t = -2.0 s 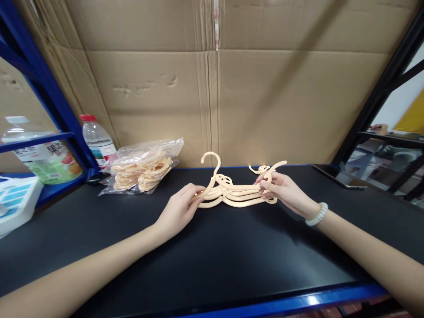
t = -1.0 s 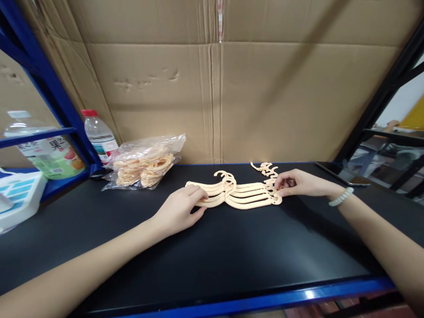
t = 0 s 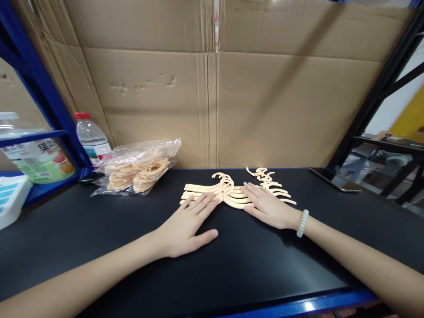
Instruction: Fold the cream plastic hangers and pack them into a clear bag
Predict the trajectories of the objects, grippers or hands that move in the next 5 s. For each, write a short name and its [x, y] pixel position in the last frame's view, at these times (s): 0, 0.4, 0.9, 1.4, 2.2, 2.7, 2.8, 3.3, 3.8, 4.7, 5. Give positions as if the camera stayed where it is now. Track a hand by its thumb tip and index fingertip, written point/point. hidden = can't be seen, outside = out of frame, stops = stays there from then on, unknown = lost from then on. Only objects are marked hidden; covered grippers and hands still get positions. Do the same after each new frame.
left hand: [216, 233]/[222, 201] [215, 228]/[221, 198] [214, 229]/[224, 201] [212, 225]/[224, 204] [206, 214]/[213, 204] [205, 215]/[213, 203] [205, 215]/[214, 203] [205, 216]/[214, 202] [210, 226]/[223, 222] stops
right hand: [244, 207]/[240, 189] [243, 204]/[240, 186] [244, 204]/[240, 187] [245, 204]/[240, 187] [245, 203]/[241, 186] [247, 200]/[241, 185] [248, 200]/[241, 184] [254, 191]/[246, 178] [278, 170]/[267, 169] [256, 174]/[250, 175] [256, 172]/[252, 176]

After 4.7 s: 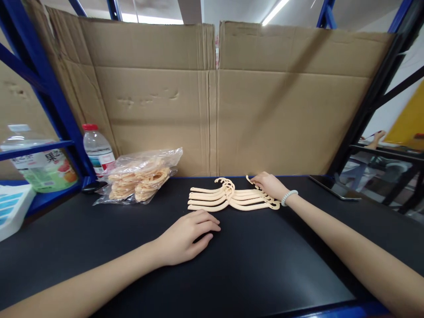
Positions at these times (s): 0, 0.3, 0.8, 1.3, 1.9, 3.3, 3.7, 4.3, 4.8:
cream plastic hanger: [229, 202] [229, 202] [229, 202] [229, 202] [229, 202] [244, 191] [243, 192] [238, 198] [238, 193]
small curved cream hanger end piece: hidden hidden [264, 168] [215, 217] [192, 206] [182, 196] [182, 196] [181, 199] [176, 200]
left hand: [212, 235]/[224, 233] [212, 235]/[224, 234] [213, 234]/[223, 229] [216, 219]/[214, 218] [202, 207]/[202, 210] [198, 204]/[196, 204] [197, 206]/[193, 205] [196, 213]/[187, 207] [197, 210]/[187, 209]
right hand: [256, 183]/[250, 183] [257, 180]/[253, 185] [268, 169]/[266, 169] [224, 224]/[230, 218] [242, 207]/[242, 207] [248, 198]/[251, 202] [247, 197]/[246, 200] [246, 202]/[247, 207] [243, 203]/[242, 202]

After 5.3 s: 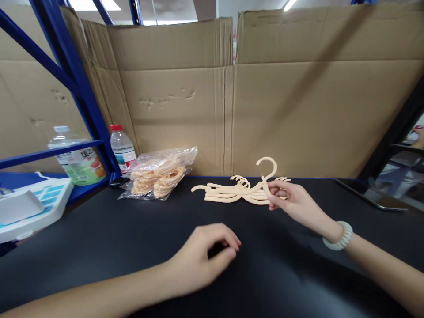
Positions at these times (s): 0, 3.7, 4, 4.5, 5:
cream plastic hanger: [264, 183] [249, 218] stops
small curved cream hanger end piece: [205, 189] [186, 227] stops
left hand: [235, 248]/[237, 252] [236, 265]/[240, 228] [234, 266]/[242, 232] [234, 262]/[239, 233] [236, 269]/[253, 259]

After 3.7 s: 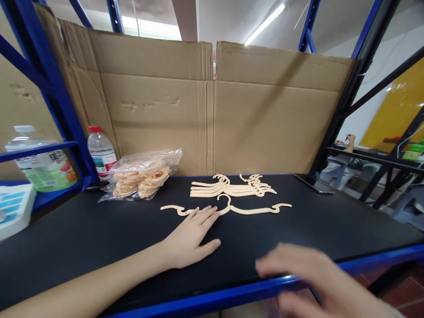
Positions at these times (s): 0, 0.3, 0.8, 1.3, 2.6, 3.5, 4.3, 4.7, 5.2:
cream plastic hanger: [224, 191] [224, 191] [224, 191] [224, 191] [224, 191] [224, 191] [224, 192] [232, 170] [239, 178]
small curved cream hanger end piece: hidden hidden hidden hidden [254, 178] [216, 208] [185, 193] [178, 189] [179, 189]
left hand: [218, 242]/[222, 215] [217, 243]/[223, 218] [217, 240]/[221, 219] [218, 243]/[231, 235] [218, 243]/[232, 235] [215, 207]/[217, 209] [196, 194]/[193, 200] [195, 190]/[187, 197] [198, 192]/[193, 195]

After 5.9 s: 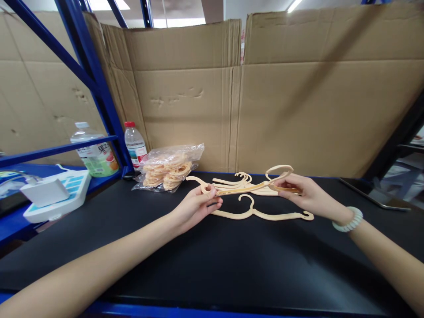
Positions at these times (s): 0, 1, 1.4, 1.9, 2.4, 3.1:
cream plastic hanger: [270, 182] [263, 182] [258, 178] [262, 168] [254, 204] [257, 210]
small curved cream hanger end piece: [202, 184] [198, 187] [194, 186] [196, 178] [190, 224] [192, 215]
left hand: [220, 190]/[215, 192] [217, 200]/[204, 195] [214, 197]/[207, 195] [223, 198]/[219, 204] [243, 265]/[250, 262] [240, 249]/[247, 246]
right hand: [277, 191]/[271, 188] [274, 194]/[271, 194] [272, 192]/[268, 193] [273, 188]/[268, 186] [275, 220]/[273, 220] [282, 223]/[278, 222]

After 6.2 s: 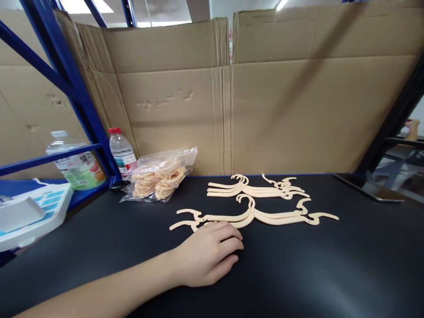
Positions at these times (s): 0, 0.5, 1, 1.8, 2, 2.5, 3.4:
small curved cream hanger end piece: hidden hidden hidden [287, 181] [287, 181] [269, 191] [213, 203]
left hand: [235, 259]/[246, 254] [234, 258]/[245, 256] [236, 254]/[246, 255] [237, 252]/[248, 254] [238, 252]/[248, 254] [245, 226]/[249, 218] [233, 223]/[226, 218]

